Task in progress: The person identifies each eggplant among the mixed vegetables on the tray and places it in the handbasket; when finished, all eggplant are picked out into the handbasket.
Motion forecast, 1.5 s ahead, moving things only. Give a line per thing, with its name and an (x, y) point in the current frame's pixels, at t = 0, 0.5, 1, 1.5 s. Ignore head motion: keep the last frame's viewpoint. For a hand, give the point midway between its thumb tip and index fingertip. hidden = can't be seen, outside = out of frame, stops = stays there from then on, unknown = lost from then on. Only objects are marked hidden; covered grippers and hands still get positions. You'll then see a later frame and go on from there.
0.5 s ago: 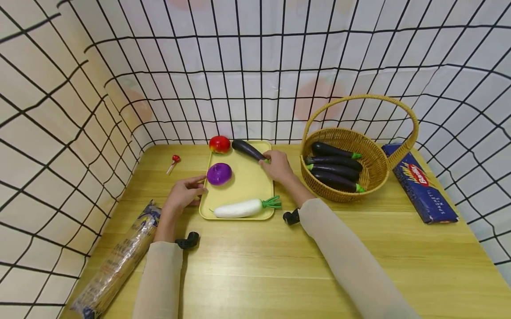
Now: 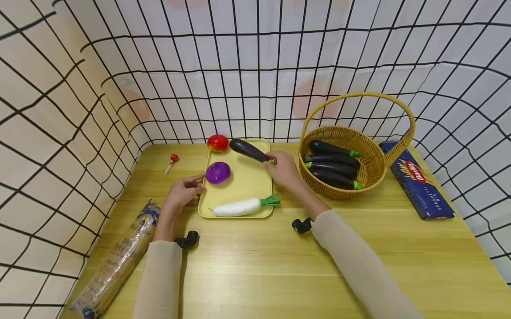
dark purple eggplant: (250, 151) (264, 151) (306, 152) (327, 154)
right hand: (267, 158) (285, 161) (327, 161) (348, 158)

